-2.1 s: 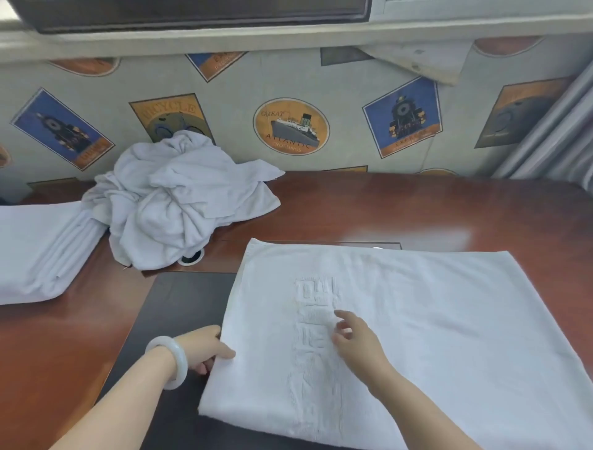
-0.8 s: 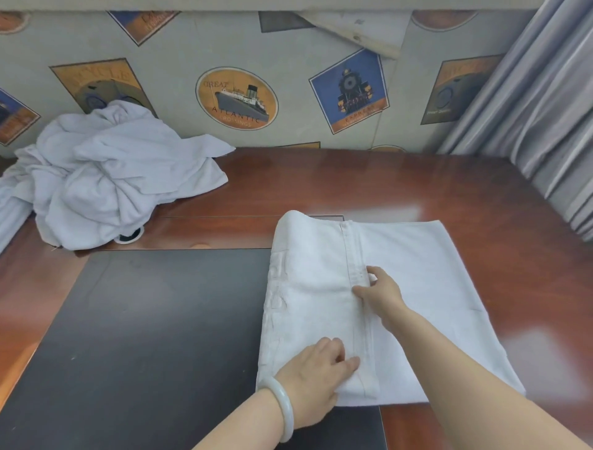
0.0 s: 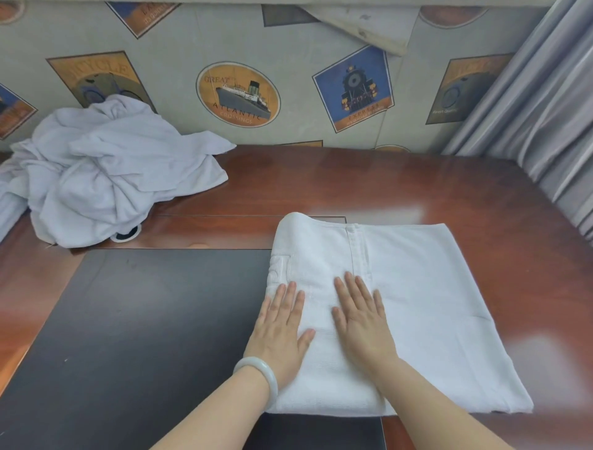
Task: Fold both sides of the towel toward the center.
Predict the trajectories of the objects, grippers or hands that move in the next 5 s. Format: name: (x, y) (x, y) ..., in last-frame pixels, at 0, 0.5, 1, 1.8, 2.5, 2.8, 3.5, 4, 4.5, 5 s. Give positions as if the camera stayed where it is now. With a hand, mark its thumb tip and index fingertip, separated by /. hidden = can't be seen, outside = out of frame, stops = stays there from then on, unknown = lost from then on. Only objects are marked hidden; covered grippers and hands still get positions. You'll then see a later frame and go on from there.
white embossed towel: (385, 315) (371, 311) (380, 296) (376, 279) (376, 276) (378, 277) (369, 293) (378, 311) (374, 313) (373, 308)
left hand: (309, 323)/(295, 301) (314, 277)/(300, 246) (310, 286)/(295, 266) (308, 223)/(293, 220) (313, 242)/(309, 231) (312, 240)/(308, 221) (322, 249)/(318, 227) (321, 260)/(313, 233) (316, 325)/(314, 289) (312, 349)/(303, 312)
right hand: (336, 306)/(336, 275) (349, 243)/(365, 240) (336, 242)/(343, 222) (341, 243)/(344, 225) (339, 246)/(341, 230) (341, 243)/(362, 222) (342, 230)/(354, 228) (362, 326)/(378, 332) (360, 342)/(375, 328) (333, 339)/(338, 306)

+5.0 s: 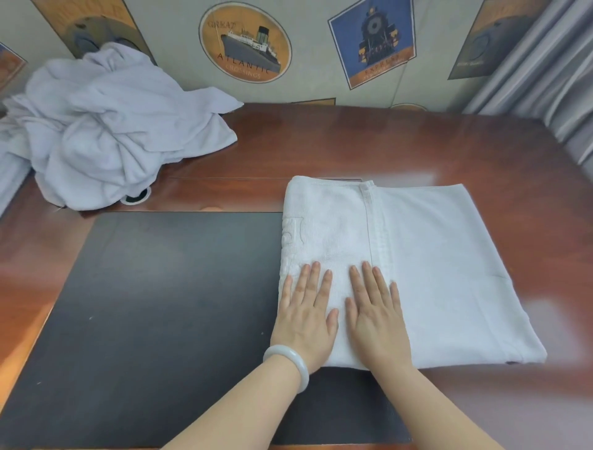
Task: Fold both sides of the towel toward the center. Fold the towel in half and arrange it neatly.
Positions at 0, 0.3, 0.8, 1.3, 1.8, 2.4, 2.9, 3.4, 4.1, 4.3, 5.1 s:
white embossed towel: (394, 269) (400, 272) (396, 278) (399, 276) (354, 252) (335, 278) (320, 306) (318, 308) (311, 288) (312, 292) (315, 285)
left hand: (332, 308)/(322, 273) (333, 269)/(325, 239) (329, 266)/(320, 235) (329, 266)/(321, 234) (292, 242)/(306, 246) (284, 276)/(280, 271) (276, 252)/(264, 248) (224, 271)/(224, 261) (204, 256)/(204, 256) (205, 256)/(204, 253) (255, 246)/(248, 221)
right hand: (353, 298)/(357, 268) (354, 298)/(358, 269) (478, 293)/(494, 278) (499, 282)/(502, 289) (313, 265)/(306, 242) (354, 264)/(357, 235) (342, 338)/(338, 327) (390, 254)/(392, 251) (368, 226)/(377, 230) (366, 230)/(365, 224) (372, 219)/(384, 228)

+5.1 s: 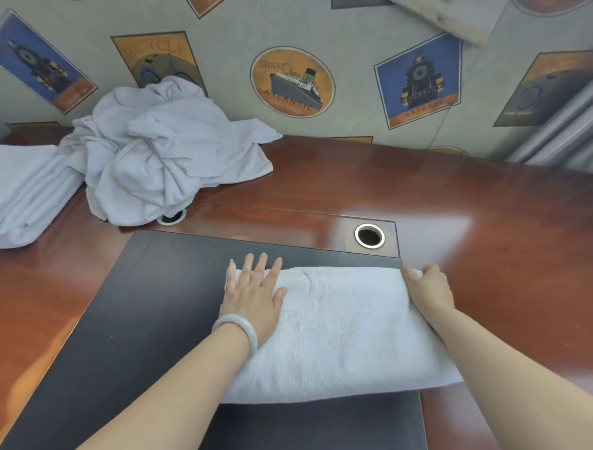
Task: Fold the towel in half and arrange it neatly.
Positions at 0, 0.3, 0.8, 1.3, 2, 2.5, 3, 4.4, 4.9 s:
white embossed towel: (338, 332) (320, 321) (324, 321) (324, 320) (313, 335) (334, 340) (342, 332) (312, 333) (328, 352)
left hand: (280, 283)/(276, 255) (396, 319)/(404, 288) (397, 320)/(403, 285) (402, 320)/(402, 284) (368, 358)/(364, 319) (279, 302)/(272, 266) (234, 311)/(232, 264) (208, 355)/(205, 363) (255, 330)/(261, 304)
right hand: (405, 266)/(418, 278) (474, 322)/(464, 333) (437, 371)/(447, 388) (444, 360)/(484, 399) (409, 347)/(410, 314) (382, 309)/(392, 281) (279, 293)/(281, 266) (245, 267)/(255, 273) (260, 285)/(260, 273)

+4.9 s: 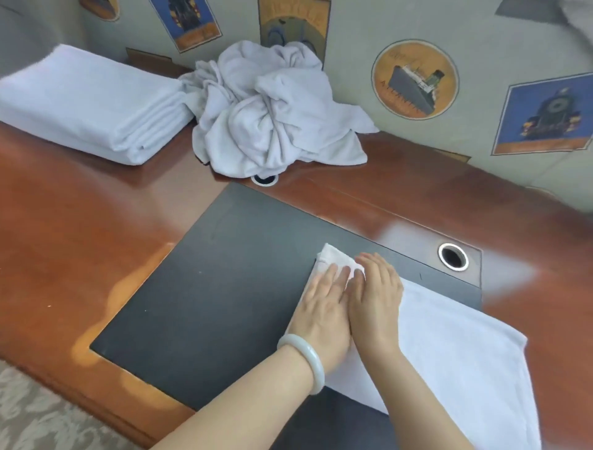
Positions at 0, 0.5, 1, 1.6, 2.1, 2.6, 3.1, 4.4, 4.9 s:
white embossed towel: (417, 357) (410, 348) (410, 349) (416, 351) (412, 349) (404, 345) (413, 352) (7, 212) outside
left hand: (345, 312)/(346, 288) (361, 298)/(358, 261) (361, 299)/(356, 262) (359, 299)/(355, 261) (359, 298)/(351, 263) (356, 300)/(348, 269) (323, 301)/(300, 270) outside outside
right hand: (362, 272)/(356, 260) (470, 326)/(482, 307) (413, 333)/(423, 303) (452, 382)/(460, 346) (466, 332)/(480, 312) (464, 329)/(482, 310) (496, 355)/(529, 333) (169, 191)/(175, 225) (120, 98)/(125, 129)

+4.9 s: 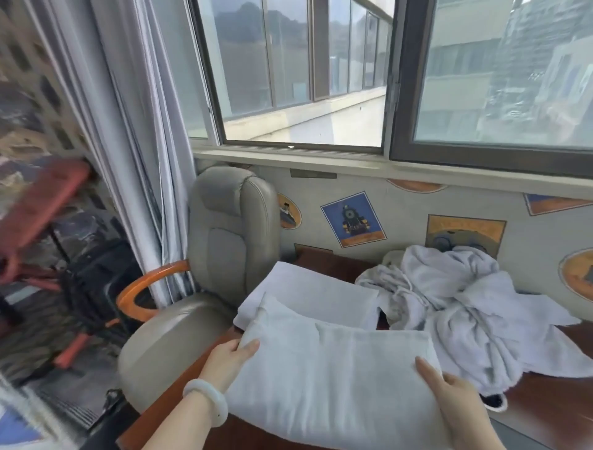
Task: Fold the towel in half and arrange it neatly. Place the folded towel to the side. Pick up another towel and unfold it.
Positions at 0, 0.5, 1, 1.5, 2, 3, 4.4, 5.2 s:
white embossed towel: (334, 380) (266, 241) (275, 270) (275, 270) (276, 276) outside stops
white bath towel: (477, 306) (477, 306) (477, 306) (477, 306) (477, 306) (477, 306) (505, 312) outside
left hand: (263, 339)/(260, 349) (259, 247)/(259, 258) (259, 269)/(261, 282) (260, 272)/(254, 283) (262, 282)/(261, 274) (429, 341)/(427, 321) (501, 344)/(496, 313) outside
right hand: (415, 360)/(418, 388) (364, 271)/(363, 288) (358, 306)/(362, 312) (364, 307)/(369, 313) (357, 313)/(365, 322) (460, 342)/(479, 334) (550, 358)/(575, 361) unknown

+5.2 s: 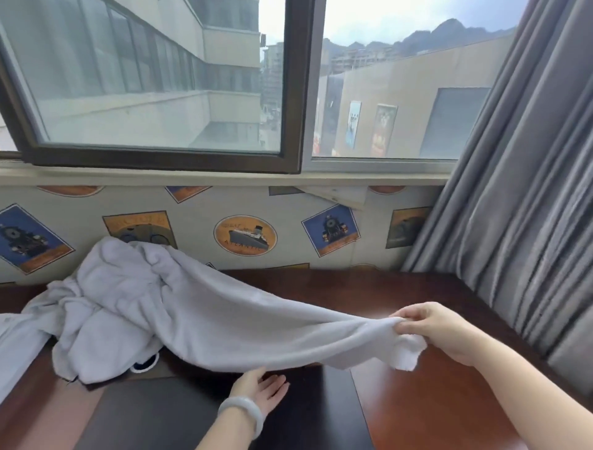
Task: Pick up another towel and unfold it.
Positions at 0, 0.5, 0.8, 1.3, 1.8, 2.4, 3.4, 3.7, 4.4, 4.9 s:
white bath towel: (222, 320) (224, 325) (228, 326) (268, 367) (266, 358) (286, 374) (265, 365) (259, 365) (273, 356) (286, 401)
left hand: (271, 368)/(275, 374) (314, 359)/(318, 359) (339, 392)/(341, 387) (330, 421)/(320, 421) (352, 356)/(350, 350) (258, 380)/(251, 368) (350, 395)/(365, 350) (318, 347)/(328, 349) (328, 331)/(340, 332) (246, 417)/(255, 391)
right hand: (396, 334)/(388, 330) (398, 375)/(400, 385) (354, 406)/(337, 445) (401, 364)/(393, 351) (376, 367)/(379, 348) (438, 311)/(430, 322) (341, 344)/(343, 350) (357, 357)/(345, 359) (339, 328)/(333, 333) (328, 403)/(323, 408)

